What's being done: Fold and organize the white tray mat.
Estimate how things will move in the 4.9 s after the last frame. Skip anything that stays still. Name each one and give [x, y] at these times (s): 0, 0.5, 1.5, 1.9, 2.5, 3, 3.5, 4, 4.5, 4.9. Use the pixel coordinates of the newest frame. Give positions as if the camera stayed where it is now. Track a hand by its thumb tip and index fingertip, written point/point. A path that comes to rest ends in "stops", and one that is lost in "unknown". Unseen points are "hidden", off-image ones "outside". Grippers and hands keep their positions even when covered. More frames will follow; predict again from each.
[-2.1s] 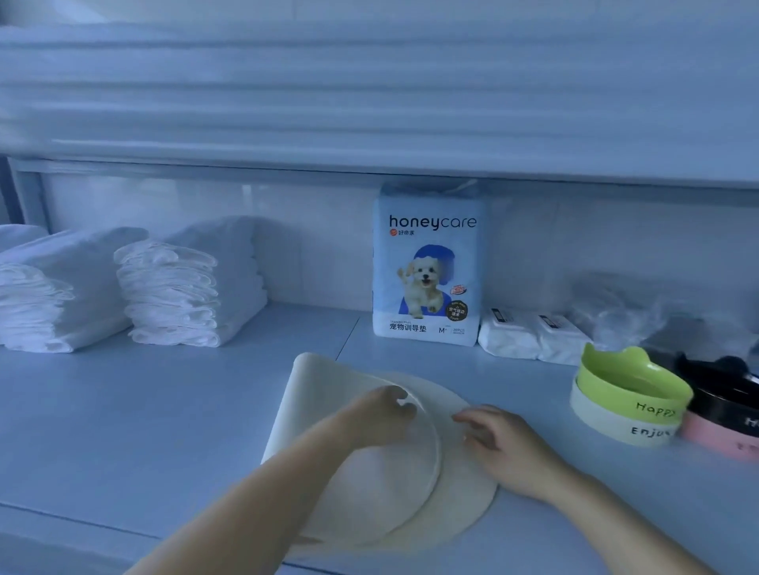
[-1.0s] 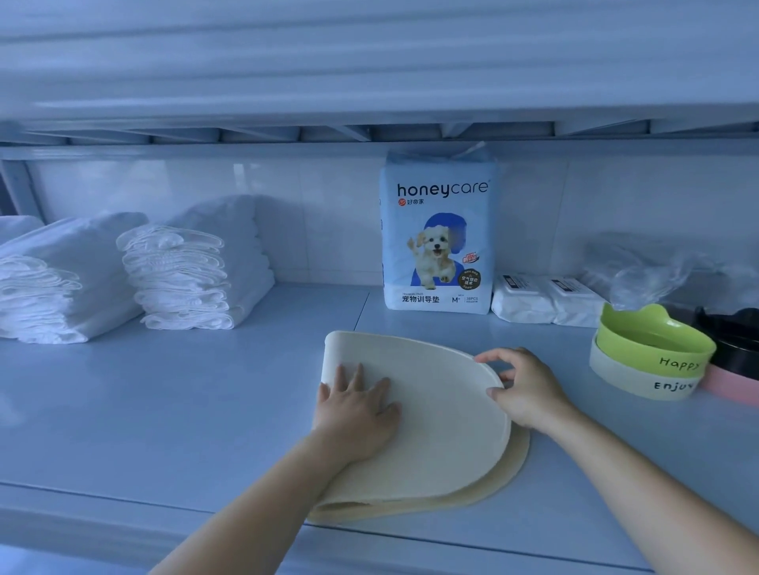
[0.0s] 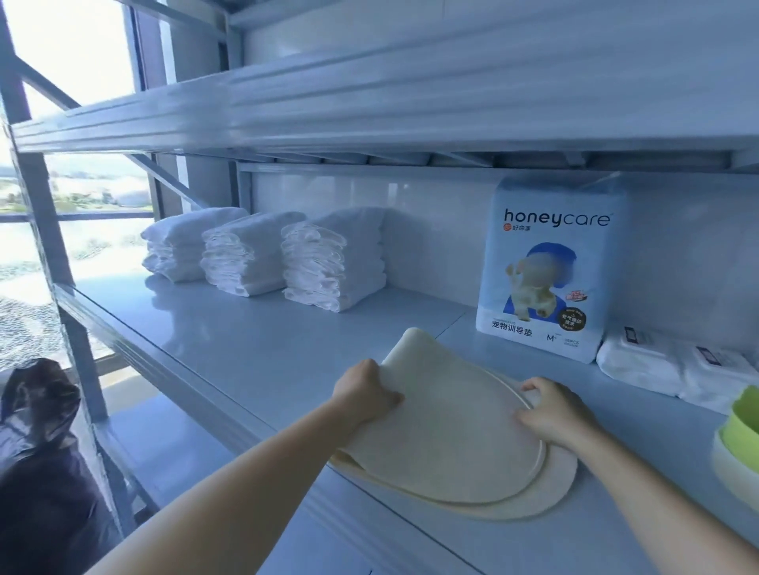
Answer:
white tray mat: [451, 433] [459, 417] [493, 416] [493, 416] [514, 414] [512, 418] [509, 412] [512, 411] [509, 406] [510, 405]
left hand: [401, 392]/[378, 373] [431, 368]/[437, 331] [456, 354]/[452, 346] [455, 365]/[443, 355] [474, 357]/[471, 335] [454, 361]/[432, 361] [460, 347]/[444, 322] [457, 353]/[451, 314] [450, 354]/[441, 319] [450, 364]/[442, 340]
right hand: [514, 411]/[520, 386] [544, 420]/[556, 382] [578, 427]/[591, 414] [579, 426]/[595, 406] [618, 431]/[635, 398] [630, 442]/[645, 422] [621, 434]/[648, 430] [629, 434]/[656, 422] [612, 437]/[637, 430] [624, 436]/[647, 421]

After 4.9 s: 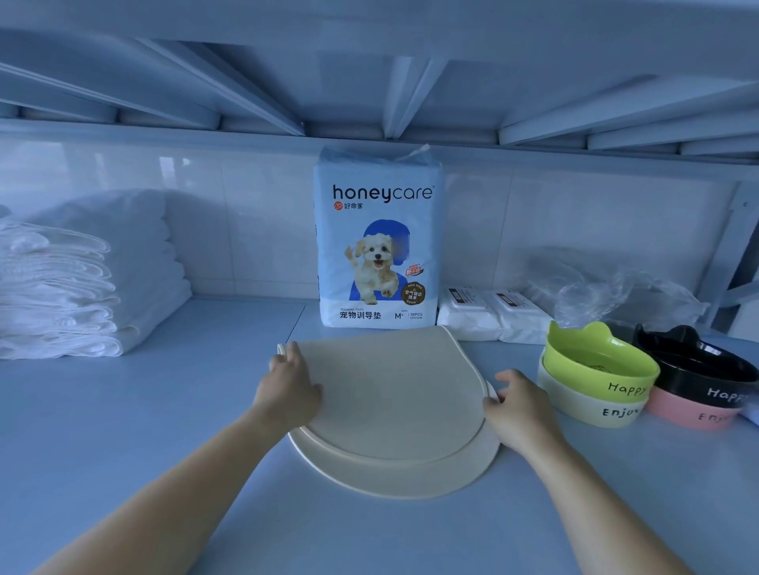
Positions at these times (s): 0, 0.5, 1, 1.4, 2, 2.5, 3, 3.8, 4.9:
white tray mat: [389, 405] [380, 401] [381, 399] [384, 399] [374, 392] [371, 390] [367, 385] stops
left hand: [313, 383]/[295, 355] [293, 363]/[286, 314] [388, 429]/[368, 384] [389, 431]/[377, 376] [395, 442]/[401, 399] [393, 484]/[401, 401] [381, 471]/[398, 396] [366, 421]/[378, 401] [378, 425]/[381, 403]
right hand: [490, 397]/[498, 374] [468, 406]/[479, 395] [460, 405]/[463, 385] [459, 403]/[462, 378] [440, 410]/[444, 382] [427, 478]/[414, 427] [417, 463]/[406, 419] [413, 430]/[412, 405] [426, 422]/[421, 398]

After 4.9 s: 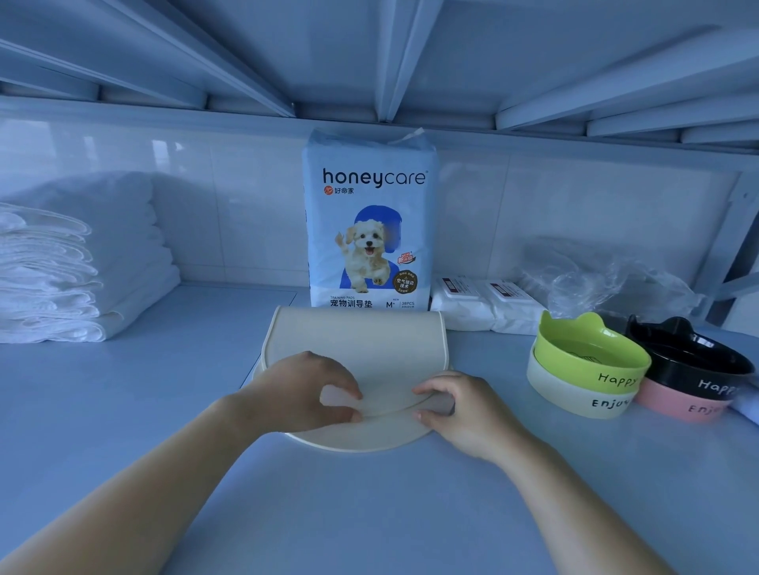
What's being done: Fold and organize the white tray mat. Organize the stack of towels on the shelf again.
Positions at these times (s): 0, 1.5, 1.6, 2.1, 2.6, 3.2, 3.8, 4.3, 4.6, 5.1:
white tray mat: [358, 370] [359, 364] [358, 365] [354, 365] [355, 355] [366, 351] [366, 351] hidden hidden hidden
left hand: [363, 414]/[367, 392] [366, 421]/[372, 378] [367, 442]/[375, 393] [364, 454]/[380, 407] [368, 417]/[379, 391] [247, 462]/[268, 421] outside outside outside outside
right hand: [413, 411]/[408, 387] [400, 425]/[397, 412] [404, 430]/[399, 415] [402, 429]/[403, 428] [402, 419]/[406, 420] [325, 437]/[320, 422] outside outside outside outside

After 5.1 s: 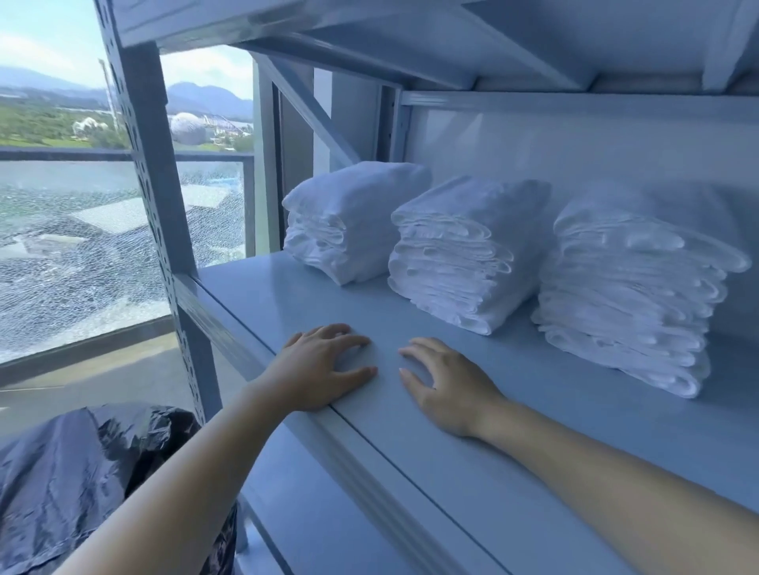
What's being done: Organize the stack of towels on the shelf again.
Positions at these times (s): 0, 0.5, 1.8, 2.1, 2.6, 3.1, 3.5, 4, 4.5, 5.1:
stack of thick white towels: [350, 221] [350, 221] [352, 221] [351, 221] [349, 220] [327, 237] [302, 249] [301, 247] [294, 247] [291, 235]
left hand: [377, 367]/[372, 336] [323, 313]/[318, 293] [324, 255]/[332, 254] [322, 255]/[330, 256] [320, 254]/[324, 255] [278, 285]/[282, 286] [235, 307]/[242, 302] [301, 266]/[284, 207] [289, 307]/[282, 226] [288, 283]/[272, 228]
right hand: [399, 366]/[397, 343] [367, 317]/[369, 304] [414, 252]/[407, 228] [404, 248]/[396, 224] [429, 242]/[431, 216] [361, 279]/[357, 230] [337, 303]/[336, 219] [328, 302]/[332, 207] [306, 293]/[303, 217] [298, 286]/[300, 219]

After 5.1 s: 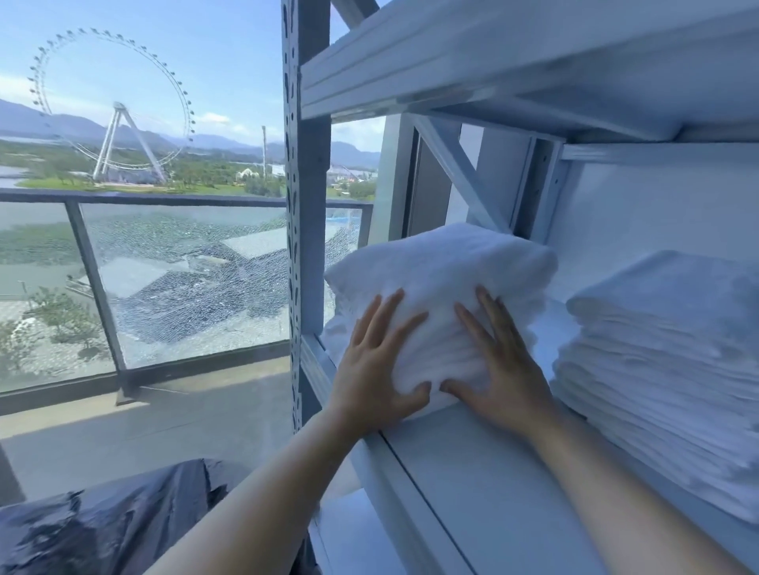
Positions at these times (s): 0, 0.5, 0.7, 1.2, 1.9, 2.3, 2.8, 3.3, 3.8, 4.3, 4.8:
stack of thick white towels: [436, 314] [433, 313] [433, 312] [432, 312] [433, 314] [419, 308] stops
stack of folded white towels: [670, 373] [670, 373] [670, 373] [670, 373] [670, 373] [670, 373] [670, 373] [664, 363] [651, 364] [637, 372] [618, 378]
left hand: [431, 378]/[421, 308] [421, 392]/[418, 301] [423, 388]/[421, 299] [418, 393]/[409, 315] [419, 402]/[417, 315] [505, 385]/[512, 308] [630, 388]/[587, 316] [610, 391]/[579, 329] [618, 415]/[600, 354] [606, 434]/[592, 361] [602, 475]/[586, 389]
right hand: [440, 381]/[459, 303] [455, 379]/[463, 302] [460, 377]/[476, 304] [462, 374]/[475, 305] [473, 370]/[483, 304] [604, 388]/[619, 311] [757, 456]/outside [728, 470]/outside [724, 488]/outside [752, 493]/outside [758, 543]/outside

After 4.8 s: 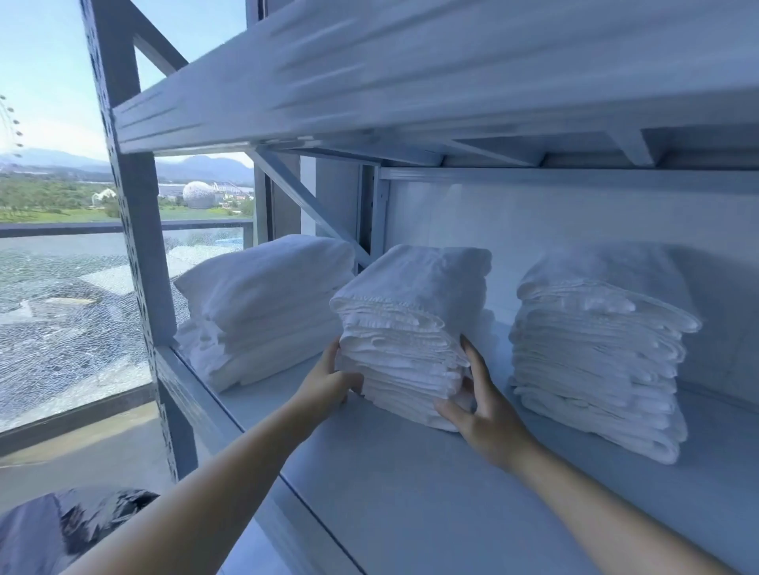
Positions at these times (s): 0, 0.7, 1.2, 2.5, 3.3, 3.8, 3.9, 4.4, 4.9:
stack of folded white towels: [410, 334] [361, 349] [365, 351] [357, 356] [324, 341] stops
tall stack of folded white towels: [602, 347] [602, 347] [602, 347] [602, 347] [602, 347] [602, 347] [597, 344] [598, 345] [590, 359]
left hand: [359, 387]/[362, 339] [269, 405]/[269, 349] [301, 379]/[282, 305] [341, 325]/[359, 310] [527, 322]/[535, 299] [540, 323]/[512, 301] [543, 331]/[517, 305] [553, 372]/[543, 324] [527, 402]/[519, 341]
right hand: [433, 401]/[457, 335] [337, 442]/[378, 352] [383, 351]/[399, 311] [379, 347]/[368, 321] [628, 344]/[617, 316] [690, 360]/[706, 339] [676, 363]/[693, 340] [659, 369]/[655, 342] [679, 432]/[659, 371]

